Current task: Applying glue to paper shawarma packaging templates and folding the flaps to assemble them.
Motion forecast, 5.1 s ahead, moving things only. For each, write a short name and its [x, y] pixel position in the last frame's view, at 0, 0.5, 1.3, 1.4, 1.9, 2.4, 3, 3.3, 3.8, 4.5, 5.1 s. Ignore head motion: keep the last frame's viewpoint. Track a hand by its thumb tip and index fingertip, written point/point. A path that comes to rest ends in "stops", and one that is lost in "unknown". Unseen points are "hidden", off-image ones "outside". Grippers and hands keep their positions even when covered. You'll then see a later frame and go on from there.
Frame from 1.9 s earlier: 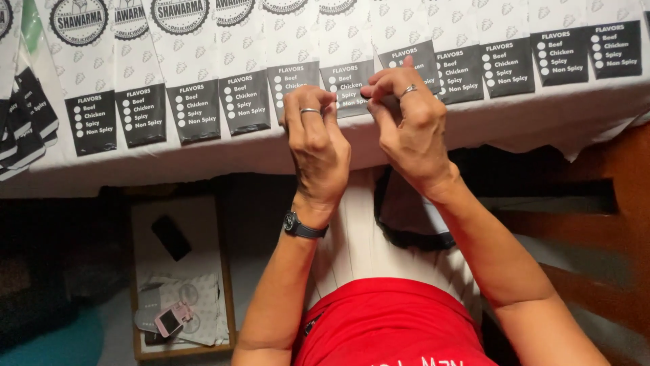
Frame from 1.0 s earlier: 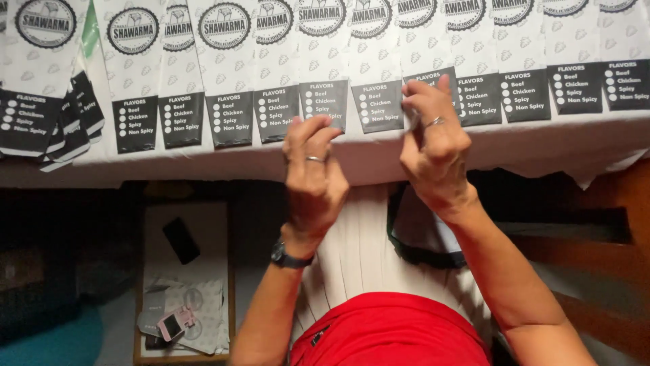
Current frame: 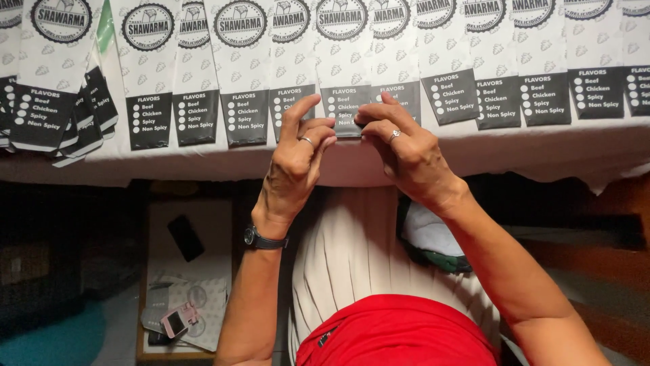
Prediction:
left hand: [334, 137]/[332, 136] [334, 124]/[326, 132] [327, 118]/[323, 110] [338, 116]/[324, 104] [333, 120]/[325, 105] [302, 143]/[303, 137] [287, 142]/[280, 132] [286, 146]/[287, 141] [286, 133]/[282, 140] [279, 126]/[270, 122] [314, 125]/[280, 116]
right hand: [363, 132]/[364, 134] [359, 124]/[369, 130] [364, 123]/[366, 120] [365, 122]/[366, 119] [348, 121]/[363, 118] [368, 125]/[355, 119] [311, 141]/[309, 133] [316, 139]/[315, 139] [315, 130]/[321, 136] [320, 128]/[320, 123] [319, 126]/[317, 121]

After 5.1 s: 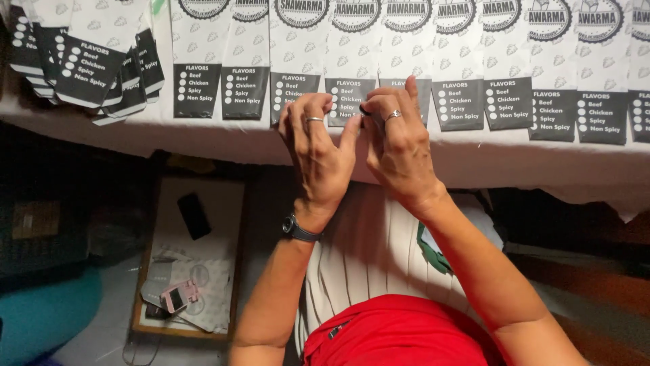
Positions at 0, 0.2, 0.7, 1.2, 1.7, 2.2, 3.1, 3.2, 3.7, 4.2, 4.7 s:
white and black shawarma wrapper: [248, 30] [248, 30] [248, 30] [248, 30] [248, 30] [248, 30] [248, 30] [248, 30] [248, 30] [248, 30] [293, 31]
white and black shawarma wrapper: [299, 36] [299, 36] [299, 36] [296, 34] [301, 39] [302, 40] [300, 37] [300, 39] [298, 39] [297, 39] [347, 33]
white and black shawarma wrapper: [353, 41] [353, 39] [357, 40] [375, 34] stops
left hand: [361, 115]/[331, 100] [332, 110]/[325, 99] [325, 121]/[335, 113] [286, 129]/[277, 111] [285, 128]/[286, 126] [287, 117]/[279, 126] [276, 106]/[273, 105] [276, 107]/[275, 102] [282, 110]/[276, 98] [273, 112]/[275, 101] [341, 119]/[302, 83]
right hand: [366, 117]/[366, 111] [369, 112]/[367, 108] [373, 113]/[360, 102] [305, 131]/[304, 117] [315, 126]/[317, 127] [316, 114]/[324, 122] [317, 114]/[323, 108] [319, 113]/[323, 108] [316, 112]/[316, 106] [318, 117]/[306, 104] [369, 112]/[352, 91]

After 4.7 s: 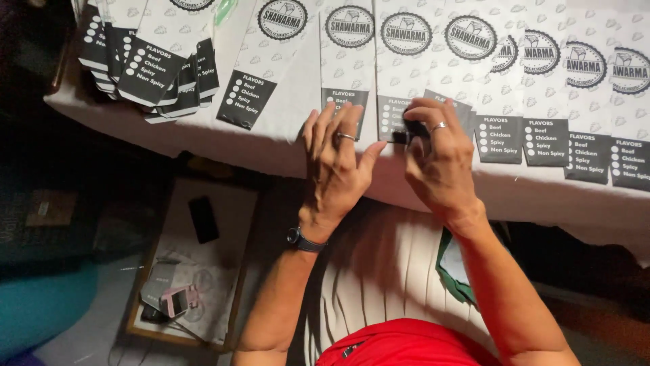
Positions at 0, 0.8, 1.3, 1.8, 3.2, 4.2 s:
white and black shawarma wrapper: [269, 46] [269, 46] [269, 46] [269, 46] [313, 50] [313, 58]
white and black shawarma wrapper: [347, 56] [352, 63] [353, 65] [352, 66] [363, 60] [363, 60]
left hand: [386, 142]/[357, 105] [333, 146]/[335, 143] [331, 132]/[322, 136] [328, 131]/[315, 117] [351, 110]/[320, 77] [295, 138]/[292, 135]
right hand: [414, 138]/[404, 118] [355, 145]/[359, 145] [360, 134]/[369, 142] [364, 138]/[371, 133] [380, 142]/[371, 122] [318, 140]/[320, 140]

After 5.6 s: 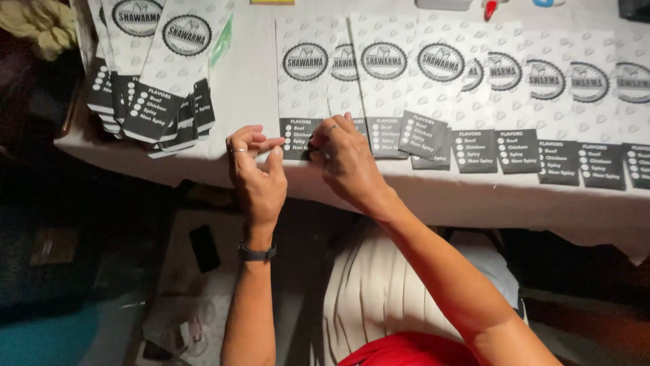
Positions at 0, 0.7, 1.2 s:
white and black shawarma wrapper: [304, 87] [306, 85] [322, 87]
left hand: [275, 149]/[263, 141] [276, 147]/[264, 133] [372, 202]/[381, 206]
right hand: [310, 156]/[317, 145] [310, 155]/[313, 146] [481, 237]/[477, 216]

